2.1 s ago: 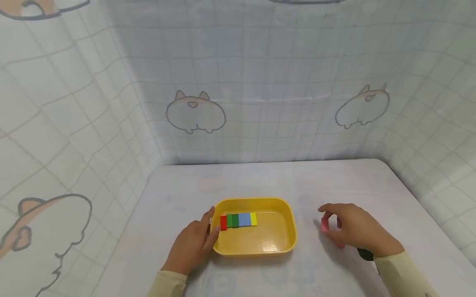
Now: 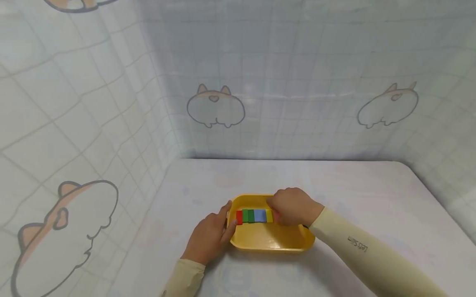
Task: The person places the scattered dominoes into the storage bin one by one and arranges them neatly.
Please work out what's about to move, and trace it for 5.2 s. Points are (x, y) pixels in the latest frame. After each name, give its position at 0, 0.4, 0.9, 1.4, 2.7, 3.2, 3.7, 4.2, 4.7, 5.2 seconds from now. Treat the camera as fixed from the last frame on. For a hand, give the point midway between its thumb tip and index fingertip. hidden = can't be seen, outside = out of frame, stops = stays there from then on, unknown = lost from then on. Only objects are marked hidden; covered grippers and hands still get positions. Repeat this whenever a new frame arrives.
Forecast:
right hand: (273, 215) (272, 214) (272, 214) (272, 212) (348, 224) (348, 234) (349, 238) (350, 243) stops

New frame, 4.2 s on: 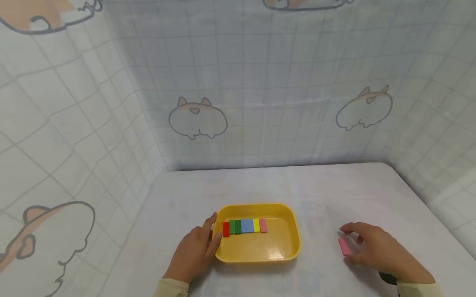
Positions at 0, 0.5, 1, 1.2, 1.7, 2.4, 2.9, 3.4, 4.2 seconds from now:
pink domino: (345, 246) (345, 246) (345, 246) (345, 245) (345, 245) (344, 244) (341, 241) (336, 239) (315, 211)
right hand: (338, 249) (338, 249) (338, 248) (338, 248) (339, 248) (337, 245) (334, 243) (328, 239) (309, 215)

